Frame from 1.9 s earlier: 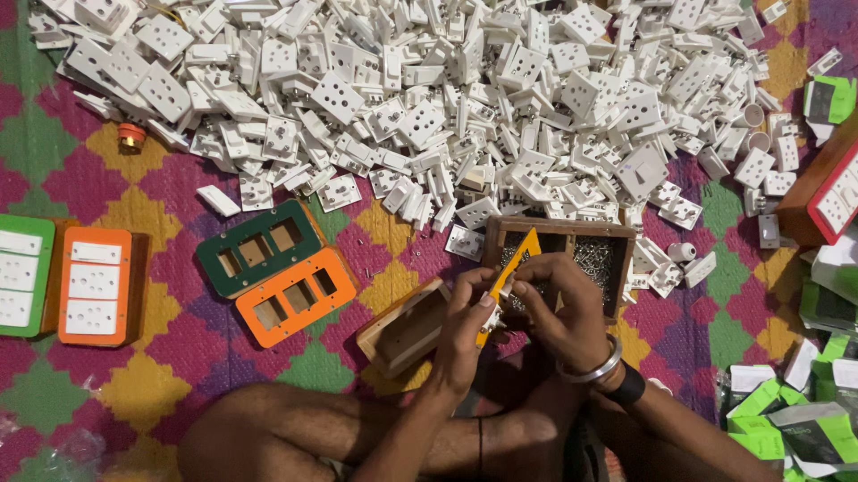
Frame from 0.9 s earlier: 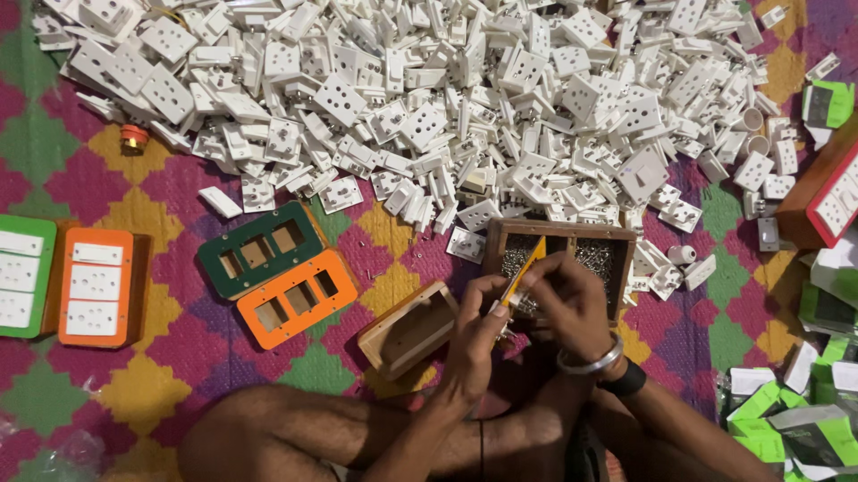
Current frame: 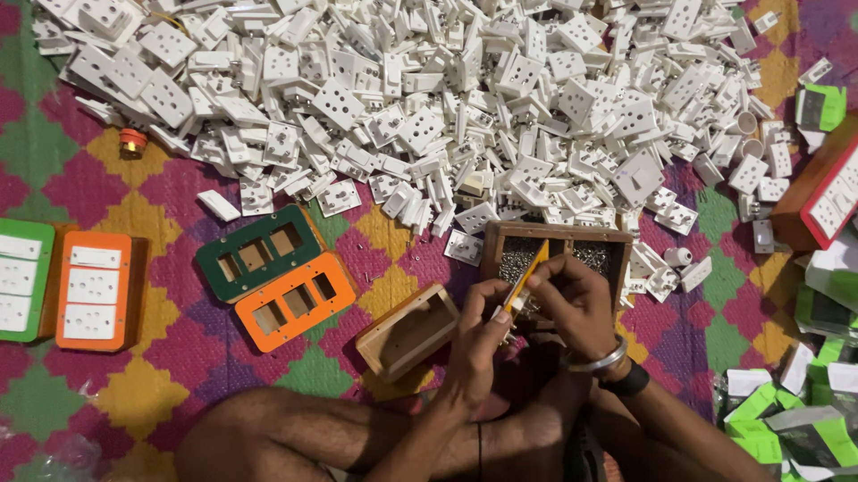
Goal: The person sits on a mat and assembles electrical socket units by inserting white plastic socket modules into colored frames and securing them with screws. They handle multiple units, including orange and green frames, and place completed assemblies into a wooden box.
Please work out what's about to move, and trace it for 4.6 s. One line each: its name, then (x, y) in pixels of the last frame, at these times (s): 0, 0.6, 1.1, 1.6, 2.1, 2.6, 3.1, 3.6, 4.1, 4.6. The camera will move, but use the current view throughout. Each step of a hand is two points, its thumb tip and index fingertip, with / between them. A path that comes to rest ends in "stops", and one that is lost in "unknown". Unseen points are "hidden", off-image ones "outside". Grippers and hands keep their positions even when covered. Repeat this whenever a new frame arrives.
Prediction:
yellow faceplate: (520, 284) (488, 295) (457, 288) (462, 287) (462, 286) (466, 277) (473, 279) (467, 282) (471, 287) (485, 294)
white switch module: hidden hidden hidden hidden hidden (570, 173) (494, 260) (485, 266) (490, 273) (505, 277)
left hand: (501, 316)/(506, 292) (495, 328)/(464, 255) (468, 312)/(432, 246) (473, 312)/(437, 246) (475, 309)/(439, 241) (470, 309)/(441, 240) (471, 309)/(457, 244) (469, 310)/(447, 245) (474, 320)/(454, 247) (486, 326)/(470, 253)
right hand: (535, 286)/(538, 285) (552, 292)/(543, 288) (545, 340)/(531, 342) (560, 338)/(549, 340) (534, 133)/(539, 128) (558, 172)/(562, 162) (508, 278)/(519, 279) (569, 270)/(578, 262) (584, 276)/(583, 261) (528, 301)/(522, 291)

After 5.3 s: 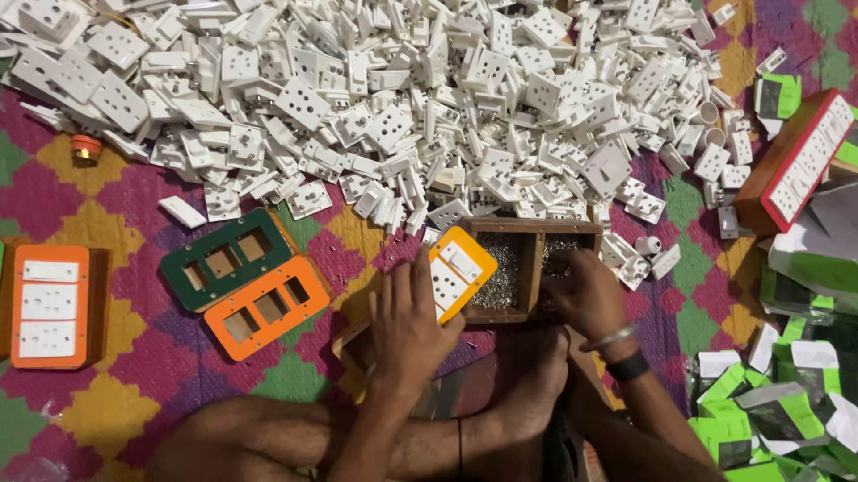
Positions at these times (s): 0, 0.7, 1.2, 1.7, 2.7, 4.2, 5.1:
yellow faceplate: (442, 281) (469, 291) (481, 299) (484, 300) (430, 283) (463, 299) (450, 287)
white switch module: (460, 262) (489, 275) (503, 285) (507, 286) (439, 250) (474, 266) (458, 251)
left hand: (451, 311)/(421, 245) (468, 324)/(452, 252) (476, 332)/(469, 263) (470, 324)/(475, 264) (421, 286)/(422, 249) (441, 296)/(452, 261) (416, 275)/(461, 260)
right hand: (550, 272)/(555, 261) (539, 280)/(541, 264) (519, 281)/(515, 271) (514, 280)/(516, 274) (493, 300)/(493, 289) (494, 269)/(503, 274) (500, 307)/(486, 268)

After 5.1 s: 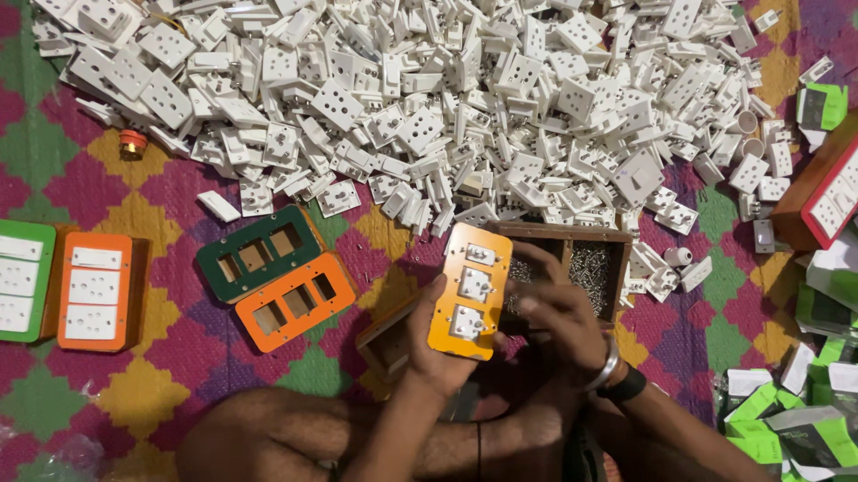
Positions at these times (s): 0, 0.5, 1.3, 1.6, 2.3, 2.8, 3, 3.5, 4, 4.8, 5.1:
yellow faceplate: (471, 291) (470, 290) (490, 312) (494, 315) (501, 313) (505, 316) (499, 317) (502, 320) (503, 317) (513, 314) (520, 316)
white switch module: (480, 254) (480, 254) (510, 283) (514, 287) (514, 286) (521, 290) hidden hidden hidden (522, 287) (531, 293)
left hand: (437, 277)/(483, 264) (440, 279)/(476, 263) (490, 312)/(495, 276) (495, 315)/(500, 280) (508, 321)/(511, 288) (508, 321)/(512, 289) (503, 316)/(506, 283) (506, 320)/(511, 290) (506, 317)/(509, 286) (522, 319)/(521, 288) (526, 325)/(526, 291)
right hand: (520, 313)/(508, 274) (524, 292)/(525, 277) (535, 289)/(527, 280) (527, 289)/(520, 282) (532, 285)/(542, 260) (538, 284)/(551, 270) (524, 294)/(536, 285) (529, 285)/(535, 280) (523, 288)/(527, 281) (544, 284)/(551, 272) (552, 275)/(561, 267)

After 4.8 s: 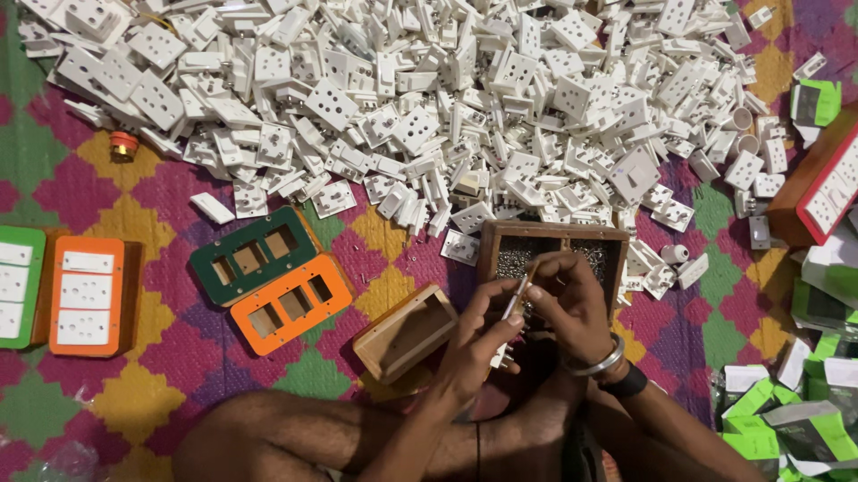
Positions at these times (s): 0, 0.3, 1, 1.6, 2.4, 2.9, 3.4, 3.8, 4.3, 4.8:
yellow faceplate: (511, 313) (518, 315) (427, 320) (322, 289) (28, 315) (18, 331) stops
small wooden box: (406, 333) (406, 333) (419, 332) (337, 294) (50, 322) (40, 339) stops
orange faceplate: (291, 304) (291, 304) (291, 304) (291, 304) (291, 304) (313, 303) (308, 313) (393, 319) (477, 300) (467, 268)
small wooden box: (295, 305) (295, 305) (295, 305) (295, 305) (295, 305) (331, 315) (334, 325) (330, 331) stops
white switch module: (520, 287) (529, 292) (449, 309) (312, 268) (131, 300) outside stops
left hand: (520, 319)/(519, 286) (524, 324)/(524, 290) (438, 343)/(456, 321) (375, 296)/(297, 270) (95, 242)/outside (347, 336)/(302, 274) (354, 340)/(284, 286) (413, 335)/(355, 278) (404, 278)/(446, 267) (408, 255)/(449, 238)
right hand: (542, 283)/(549, 271) (550, 273)/(559, 266) (551, 282)/(549, 273) (549, 259)/(546, 254) (550, 278)/(552, 270) (528, 300)/(531, 289) (519, 308)/(522, 297) (508, 322)/(502, 291) (517, 258)/(519, 254) (508, 239)/(502, 218)

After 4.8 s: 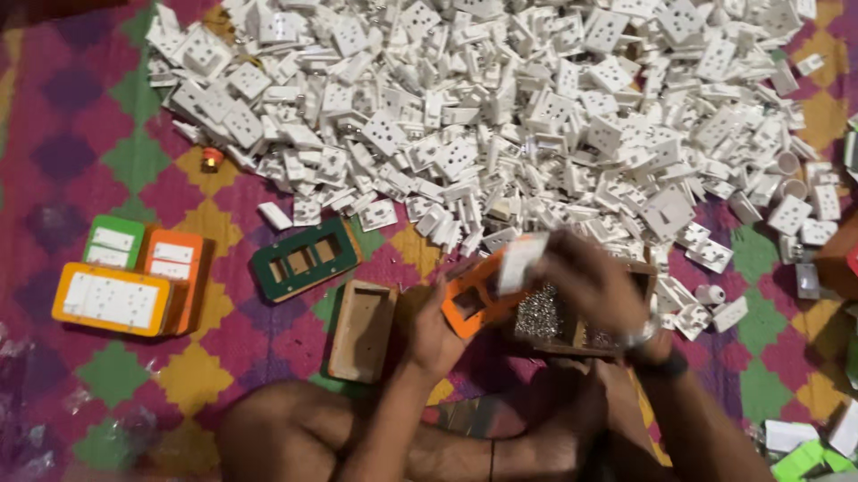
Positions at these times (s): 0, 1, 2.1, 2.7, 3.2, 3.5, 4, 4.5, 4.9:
orange faceplate: (491, 287) (511, 262) (507, 276) (481, 258) (487, 276) (496, 283) (497, 290) (519, 300) (521, 300)
white socket module: (520, 264) (489, 276) (494, 293) (467, 273) (471, 288) (475, 299) (475, 307) (497, 315) (500, 320)
left hand: (438, 274)/(478, 261) (481, 245)/(502, 226) (476, 275)/(496, 263) (450, 252)/(463, 233) (455, 260)/(473, 242) (455, 274)/(480, 260) (458, 283)/(483, 269) (481, 293)/(506, 274) (490, 297)/(515, 277)
right hand: (533, 264)/(530, 244) (610, 261)/(612, 242) (512, 313)/(509, 303) (582, 262)/(597, 260) (595, 286)/(606, 281) (606, 304)/(618, 283) (607, 307)/(609, 296) (519, 322)/(520, 314) (510, 314)/(511, 302)

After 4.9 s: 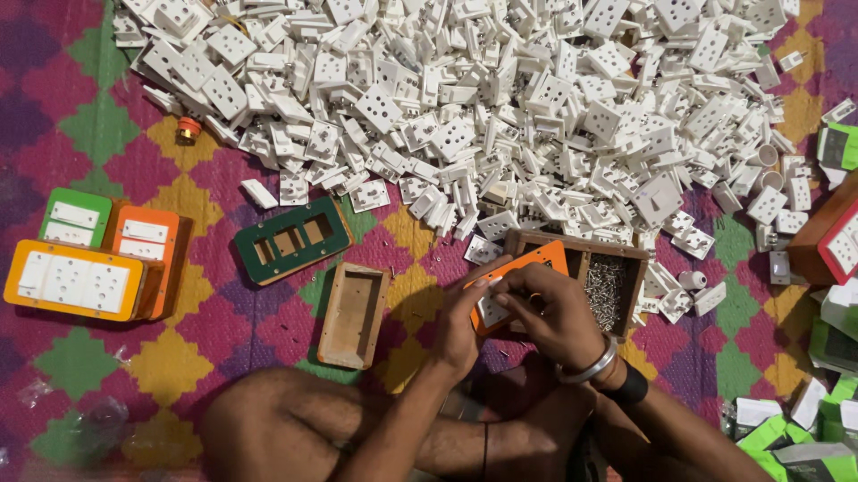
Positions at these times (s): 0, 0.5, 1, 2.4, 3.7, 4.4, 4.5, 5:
orange faceplate: (515, 285) (521, 279) (552, 272) (495, 242) (477, 240) (506, 252) (520, 254) (537, 263)
white socket module: (492, 305) (498, 300) (524, 292) (477, 270) (466, 266) (490, 274) (502, 280) (514, 297)
left hand: (482, 282)/(507, 262) (476, 275)/(502, 253) (505, 325)/(531, 294) (472, 285)/(465, 268) (467, 282)/(457, 262) (484, 289)/(479, 267) (492, 298)/(487, 271) (505, 310)/(504, 280)
right hand: (502, 299)/(504, 288) (514, 287)/(536, 286) (599, 265)/(587, 249) (506, 280)/(500, 283) (492, 321)/(497, 284) (535, 297)/(536, 287) (544, 295)/(541, 284) (524, 296)/(522, 286)

